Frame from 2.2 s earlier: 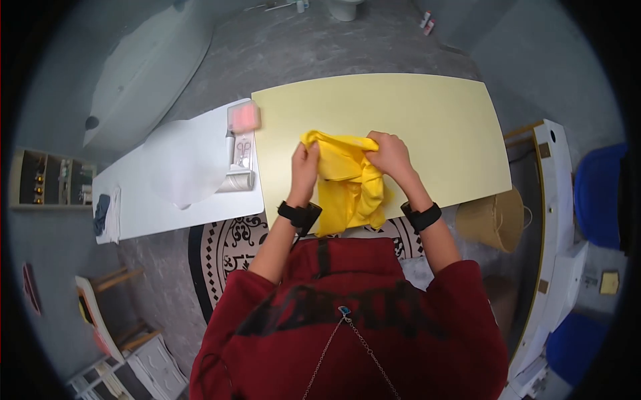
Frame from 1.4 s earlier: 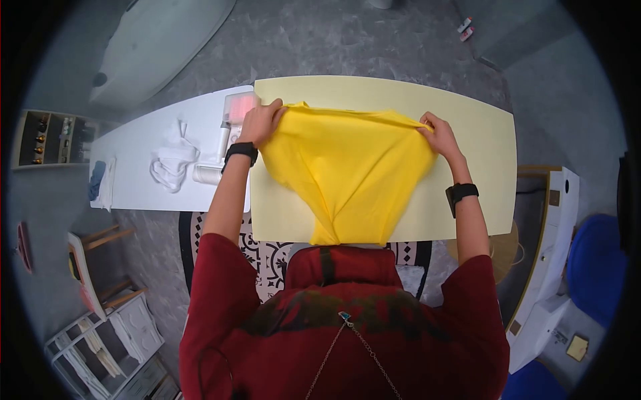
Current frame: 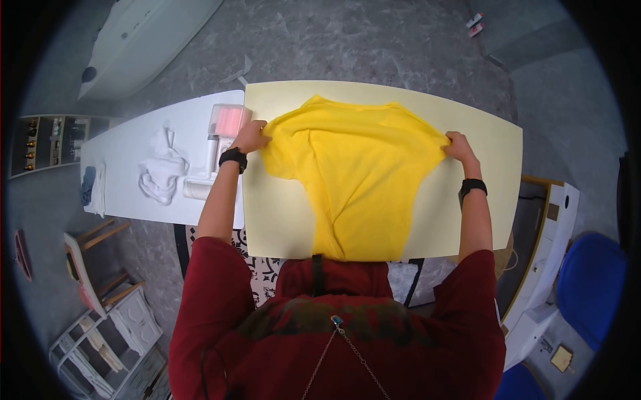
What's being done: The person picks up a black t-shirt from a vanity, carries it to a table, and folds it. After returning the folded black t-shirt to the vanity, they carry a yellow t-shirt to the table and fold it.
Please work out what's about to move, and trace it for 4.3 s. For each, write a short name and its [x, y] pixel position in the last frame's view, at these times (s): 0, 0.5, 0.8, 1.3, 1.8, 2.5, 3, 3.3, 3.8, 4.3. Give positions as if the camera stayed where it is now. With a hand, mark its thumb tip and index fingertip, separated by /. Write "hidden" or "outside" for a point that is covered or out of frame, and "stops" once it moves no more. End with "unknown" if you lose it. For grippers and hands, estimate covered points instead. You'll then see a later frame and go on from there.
yellow t-shirt: [359, 172] [365, 160] [367, 159] [368, 161] [372, 168] [377, 175] [376, 175] [376, 175] [366, 177] [367, 179]
left hand: [272, 135]/[266, 129] [271, 98]/[268, 89] [303, 143]/[305, 118] [299, 171]/[308, 135] [334, 209]/[329, 209] [337, 210]/[331, 215] [327, 221]/[321, 230] [329, 226]/[322, 231] [318, 233]/[316, 221] [294, 248]/[292, 247]
right hand: [440, 144]/[443, 137] [455, 127]/[460, 123] [432, 144]/[438, 130] [407, 157]/[431, 131] [413, 219]/[425, 215] [414, 228]/[421, 224] [417, 230]/[424, 227] [417, 231]/[425, 226] [414, 233]/[421, 227] [421, 233]/[427, 229]

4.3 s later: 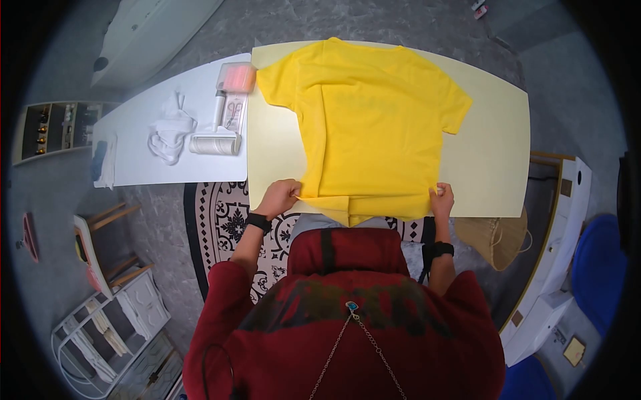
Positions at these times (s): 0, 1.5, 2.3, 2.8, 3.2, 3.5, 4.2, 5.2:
yellow t-shirt: [371, 128] [364, 134] [365, 136] [366, 135] [368, 126] [367, 118] [366, 113] [356, 118]
left hand: [297, 197]/[294, 195] [279, 172]/[278, 172] [280, 185]/[276, 175] [305, 139]/[303, 100] [300, 125]/[302, 76] [301, 115]/[302, 65] [356, 99]/[349, 57] [277, 96]/[274, 96]
right hand: [431, 190]/[437, 186] [438, 192]/[443, 189] [438, 200]/[445, 193] [418, 141]/[434, 108] [420, 123]/[441, 87] [421, 115]/[441, 79] [379, 76]/[408, 63] [363, 102]/[360, 102]

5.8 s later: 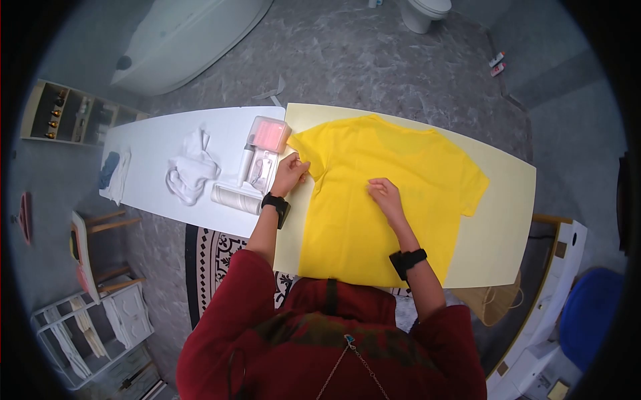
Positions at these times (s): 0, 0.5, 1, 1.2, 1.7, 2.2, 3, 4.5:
yellow t-shirt: [377, 202] [374, 197] [378, 196] [378, 197] [379, 197] [379, 198] [378, 198] [403, 211]
left hand: [310, 164]/[309, 164] [312, 166]/[309, 168] [301, 171]/[295, 164] [313, 177]/[307, 169] [308, 179]/[301, 181] [314, 177]/[307, 170] [311, 166]/[312, 150] [389, 166]/[389, 148]
right hand: [369, 188]/[369, 182] [318, 166]/[318, 159] [321, 166]/[323, 162] [319, 167]/[320, 163] [324, 173]/[322, 161] [325, 184]/[317, 171] [326, 187]/[314, 171] [396, 152]/[389, 149]

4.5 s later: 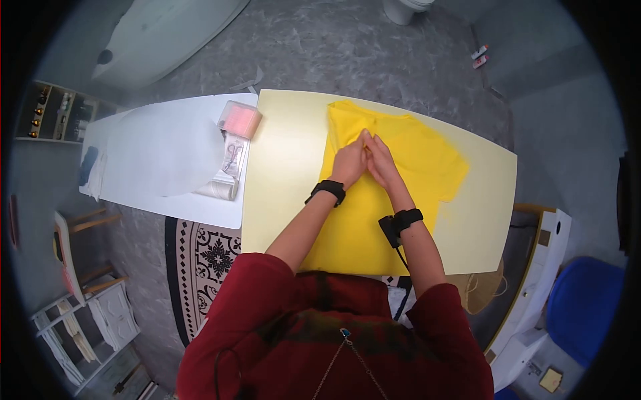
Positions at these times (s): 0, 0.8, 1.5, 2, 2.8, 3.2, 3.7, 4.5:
left hand: [362, 149]/[361, 131] [308, 273]/[303, 263] [335, 287]/[331, 283] [324, 288]/[317, 290] [303, 302]/[305, 306] [301, 300]/[300, 306] [324, 303]/[325, 297] [322, 286]/[313, 280]
right hand: [368, 134]/[361, 132] [386, 141]/[385, 138] [387, 130]/[387, 130] stops

